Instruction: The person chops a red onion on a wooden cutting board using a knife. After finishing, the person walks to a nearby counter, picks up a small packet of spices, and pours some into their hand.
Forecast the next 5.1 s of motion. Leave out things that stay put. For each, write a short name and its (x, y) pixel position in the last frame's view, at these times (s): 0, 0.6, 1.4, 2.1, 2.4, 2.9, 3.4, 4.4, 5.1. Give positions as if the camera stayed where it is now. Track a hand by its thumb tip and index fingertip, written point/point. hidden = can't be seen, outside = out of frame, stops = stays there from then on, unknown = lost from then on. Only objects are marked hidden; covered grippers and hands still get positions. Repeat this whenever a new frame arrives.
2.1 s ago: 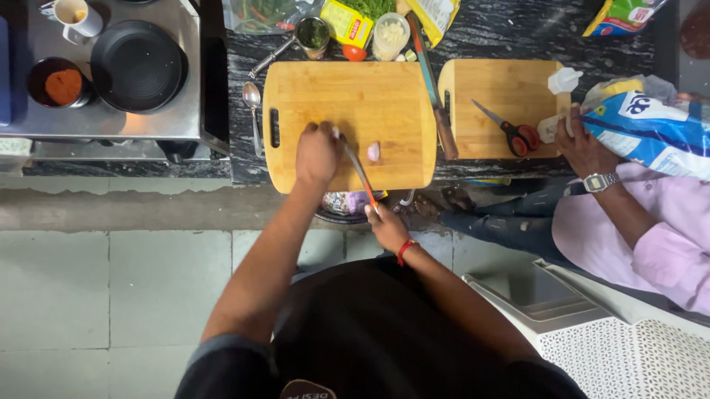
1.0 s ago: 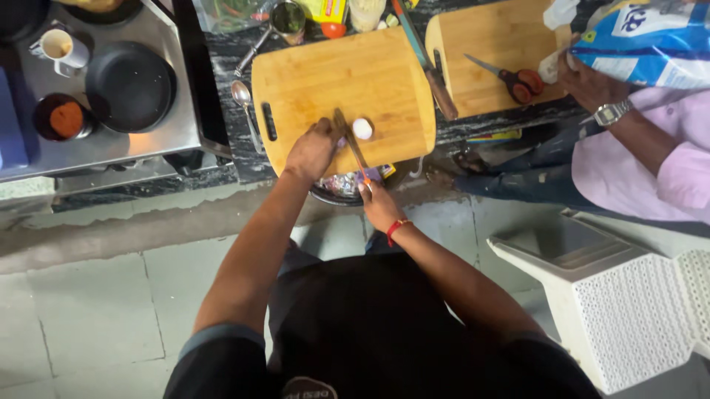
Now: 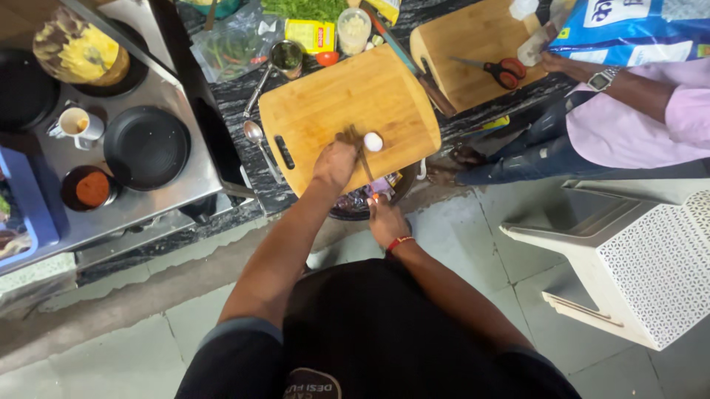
knife with orange handle: (365, 165) (366, 161) (368, 160) (366, 164) (364, 166) (384, 164) (369, 173) (368, 166) (368, 159)
left hand: (352, 152)/(362, 138) (353, 150)/(359, 139) (353, 149)/(352, 147) (351, 146)/(351, 142) (355, 146)/(352, 146) (344, 153)/(354, 145) (339, 152)/(350, 143) (346, 155)/(348, 155) (345, 153)/(347, 147)
right hand: (370, 200)/(378, 197) (375, 199)/(383, 185) (376, 199)/(379, 193) (373, 194)/(380, 189) (375, 199)/(382, 193) (390, 204)/(394, 208) (375, 206)/(377, 213) (376, 197)/(384, 193) (378, 193)/(382, 187)

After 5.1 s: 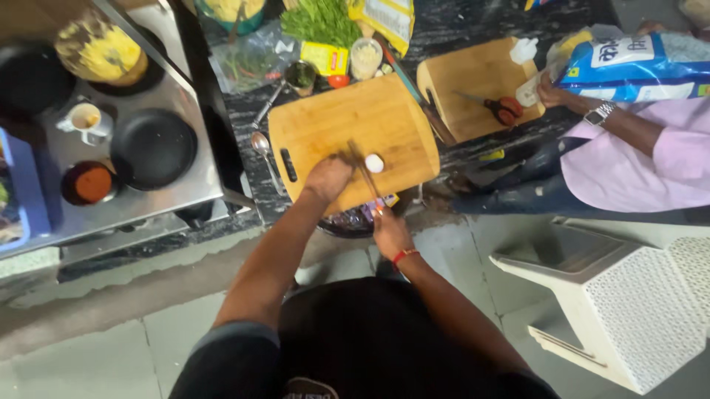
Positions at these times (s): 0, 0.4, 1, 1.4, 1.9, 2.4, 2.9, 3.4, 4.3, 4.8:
knife with orange handle: (367, 180) (366, 180) (366, 175) (365, 173) (365, 180) (365, 176) (366, 175) (381, 185) (361, 179) (361, 176)
right hand: (375, 213)/(379, 208) (375, 214)/(379, 209) (374, 208)/(378, 199) (375, 208)/(379, 203) (373, 208)/(377, 200) (370, 208)/(373, 202) (379, 211)/(381, 205) (387, 220)/(390, 223) (369, 213)/(374, 214) (369, 210)/(375, 212)

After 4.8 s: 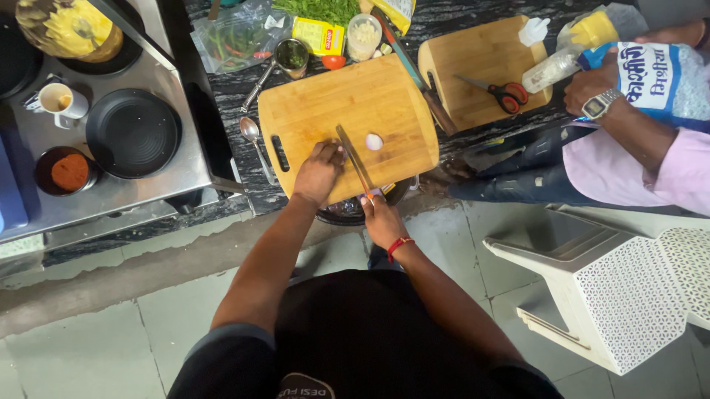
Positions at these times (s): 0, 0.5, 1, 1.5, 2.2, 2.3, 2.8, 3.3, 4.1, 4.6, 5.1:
knife with orange handle: (356, 163) (355, 170) (360, 173) (357, 167) (359, 173) (355, 167) (356, 179) (356, 174) (354, 172) (354, 172) (350, 164)
right hand: (364, 200)/(370, 200) (363, 206)/(366, 199) (369, 211)/(374, 211) (367, 204)/(372, 201) (369, 212)/(373, 210) (366, 208)/(370, 206) (362, 215)/(366, 213) (365, 211)/(370, 208) (361, 210)/(368, 207) (361, 208)/(368, 205) (355, 200)/(361, 198)

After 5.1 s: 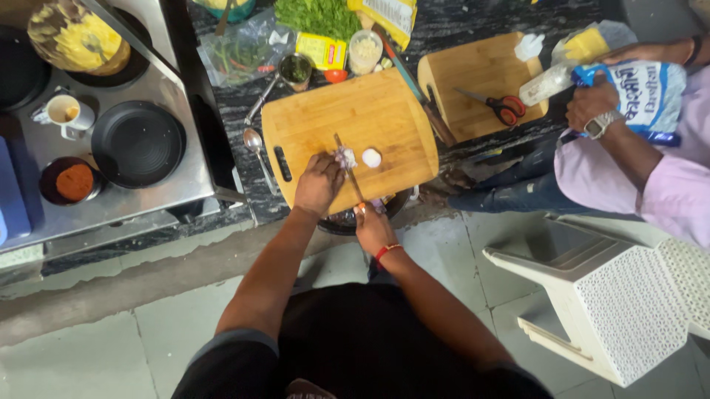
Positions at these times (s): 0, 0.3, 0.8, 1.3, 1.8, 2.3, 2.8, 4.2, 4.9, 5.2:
knife with orange handle: (351, 174) (360, 194) (356, 182) (359, 192) (357, 183) (356, 182) stops
right hand: (356, 210)/(362, 208) (369, 232)/(371, 232) (363, 220)/(369, 219) (366, 232)/(371, 233) (366, 222)/(371, 220) (364, 220)/(370, 215) (360, 216)/(366, 214) stops

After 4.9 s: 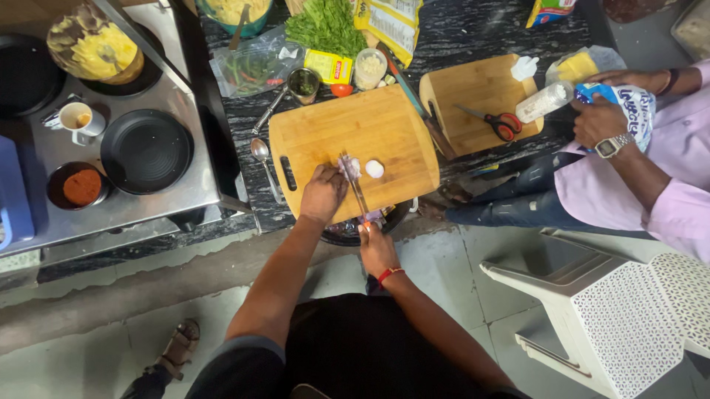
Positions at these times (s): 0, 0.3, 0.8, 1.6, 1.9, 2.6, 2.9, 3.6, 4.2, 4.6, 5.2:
knife with orange handle: (356, 191) (355, 190) (358, 186) (368, 184) (367, 182) (365, 176) (364, 190) stops
red onion piece: (348, 167) (349, 168) (352, 167) (358, 160) (359, 158) (361, 154) (357, 168) stops
right hand: (360, 227)/(367, 227) (358, 224)/(365, 221) (362, 220)/(368, 223) (361, 203)/(362, 200) unknown

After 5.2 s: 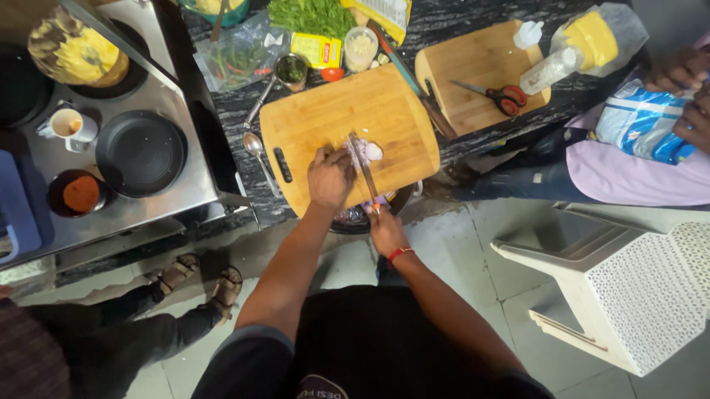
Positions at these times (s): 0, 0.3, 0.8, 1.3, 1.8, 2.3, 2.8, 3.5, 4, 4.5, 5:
left hand: (350, 167)/(351, 162) (351, 167)/(352, 159) (351, 167)/(351, 159) (350, 167)/(350, 159) (352, 170)/(353, 161) (354, 173)/(353, 161) (353, 169)/(353, 160) (343, 164)/(342, 149) (340, 146)/(344, 140) (343, 143)/(345, 142) (345, 142)/(347, 136)
right hand: (368, 206)/(372, 204) (372, 212)/(378, 207) (367, 210)/(375, 206) (372, 209)/(375, 197) (366, 209)/(368, 209) (377, 217)/(382, 215) (379, 212)/(383, 209) (382, 210)/(385, 207) (366, 203)/(371, 201) (371, 212)/(373, 206) (374, 210)/(378, 208)

